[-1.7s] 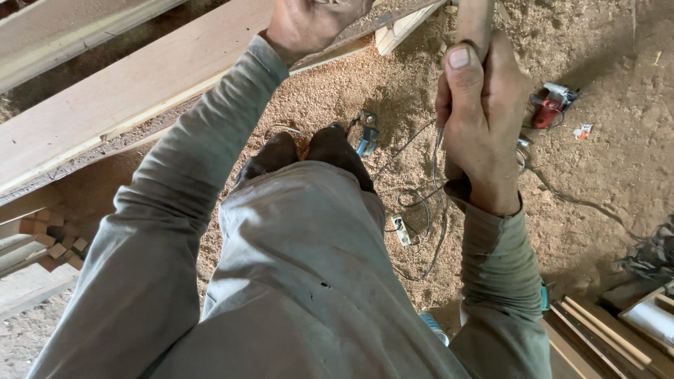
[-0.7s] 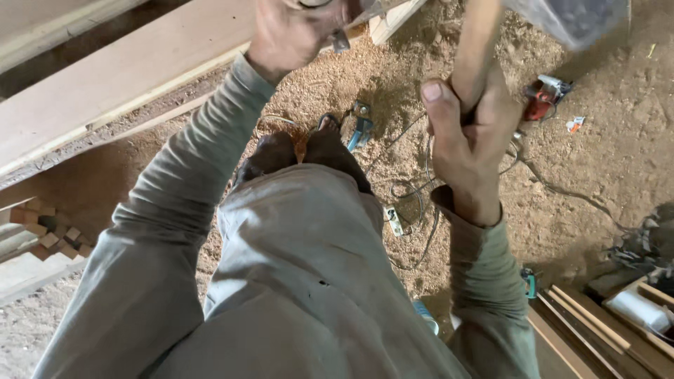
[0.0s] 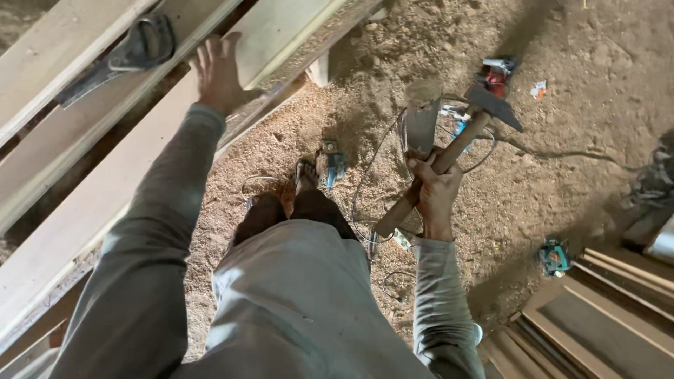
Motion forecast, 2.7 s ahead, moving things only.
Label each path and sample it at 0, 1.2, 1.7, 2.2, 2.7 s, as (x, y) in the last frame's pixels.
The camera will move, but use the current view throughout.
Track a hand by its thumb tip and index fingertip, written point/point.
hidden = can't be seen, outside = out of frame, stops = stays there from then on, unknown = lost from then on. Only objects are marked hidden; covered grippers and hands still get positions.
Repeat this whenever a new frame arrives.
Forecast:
wooden-handled hammer: (455, 149) (459, 27) (389, 84) (346, 83) (315, 60)
chisel with mushroomed wooden handle: (420, 128) (425, 10) (352, 80) (308, 74) (272, 53)
long pale wooden plank: (168, 132) (196, 149) (147, 142) (158, 166) (164, 177)
left hand: (269, 94)/(241, 31) (180, 198)/(145, 141) (136, 162)/(112, 156) (154, 179)/(121, 155) (162, 213)/(126, 165)
right hand: (403, 161)/(419, 154) (407, 54)/(426, 49) (358, 115)/(374, 109) (304, 115)/(322, 109) (284, 101)/(296, 89)

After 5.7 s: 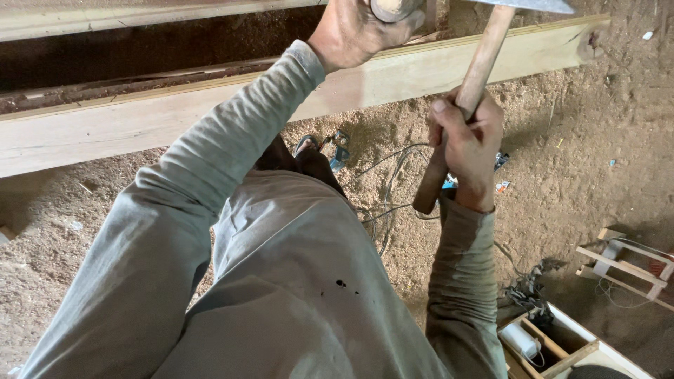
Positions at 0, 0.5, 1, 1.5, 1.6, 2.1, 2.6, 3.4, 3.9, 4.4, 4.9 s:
wooden-handled hammer: (474, 84) (509, 89) (574, 125) (562, 92) (553, 88) (473, 82) (402, 74) (188, 178) (121, 192) outside outside
chisel with mushroomed wooden handle: (390, 8) (405, 36) (401, 38) outside outside outside outside outside outside outside outside
left hand: (425, 13)/(404, 8) (420, 51)/(413, 33) (415, 54)/(408, 30) unknown
right hand: (437, 106)/(438, 113) (513, 114)/(524, 116) (508, 132)/(530, 109) (520, 120)/(514, 125) (514, 114)/(499, 132) (451, 99)/(446, 111) (383, 88)/(381, 101) (176, 191)/(177, 205) (109, 203)/(108, 213) outside outside

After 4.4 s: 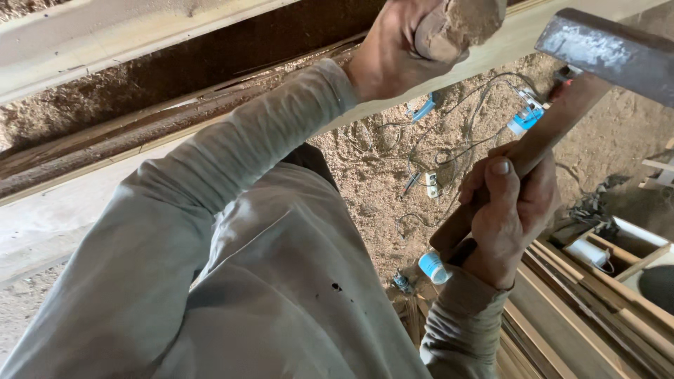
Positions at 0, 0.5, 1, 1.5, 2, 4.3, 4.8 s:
wooden-handled hammer: (537, 142) (596, 163) (599, 170) (506, 134) (510, 142) (414, 164) (302, 156)
chisel with mushroomed wooden handle: (444, 49) (453, 50) (452, 47) (445, 66) (425, 59) (248, 29) (116, 95)
right hand: (505, 158)/(496, 162) (545, 172)/(533, 170) (556, 178)/(528, 187) (488, 158)/(509, 171) (492, 167)/(505, 178) (399, 176)/(399, 194) (300, 174)/(311, 184)

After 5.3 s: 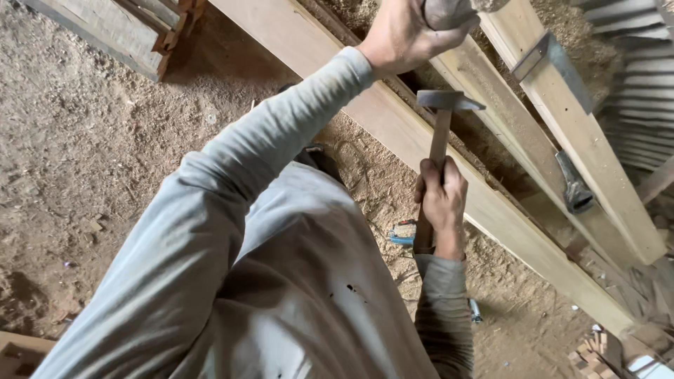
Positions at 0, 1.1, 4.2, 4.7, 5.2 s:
wooden-handled hammer: (437, 153) (523, 76) (530, 95) (522, 98) (531, 87)
chisel with mushroomed wooden handle: (448, 11) (423, 34) hidden hidden hidden
left hand: (467, 22)/(447, 14) (448, 38)/(442, 27) unknown
right hand: (428, 163)/(422, 175) (519, 94)/(516, 109) (519, 109)/(522, 121) (513, 113)/(512, 125) (521, 107)/(517, 118)

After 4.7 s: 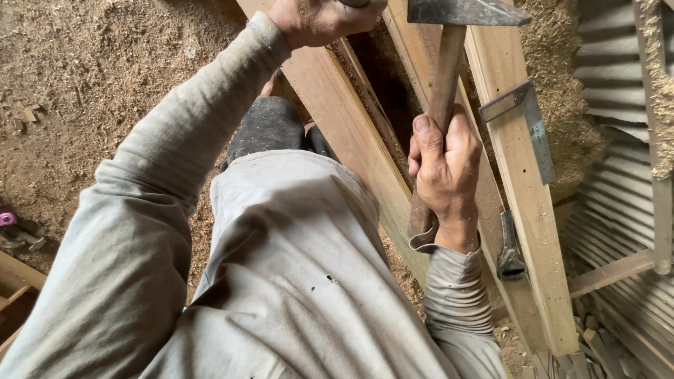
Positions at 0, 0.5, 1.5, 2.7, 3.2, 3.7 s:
wooden-handled hammer: (441, 103) (446, 87) (453, 92) (341, 43) outside outside
chisel with mushroomed wooden handle: hidden hidden (337, 4) hidden hidden outside
right hand: (424, 116)/(426, 135) (426, 106)/(427, 123) (416, 115)/(425, 126) (333, 62)/(347, 67) outside outside

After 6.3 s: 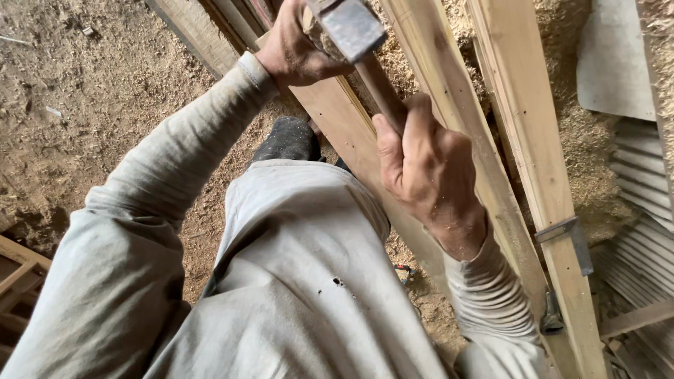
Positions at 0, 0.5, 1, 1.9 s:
wooden-handled hammer: (390, 105) (410, 120) (423, 113) (437, 188)
chisel with mushroomed wooden handle: (322, 37) (341, 41) (365, 47) (416, 150)
long pale wooden plank: (423, 242) (423, 242) (423, 242) (440, 251)
right hand: (397, 128)/(411, 124) (399, 145)/(410, 145) (385, 124)/(406, 98) (411, 189)/(419, 192)

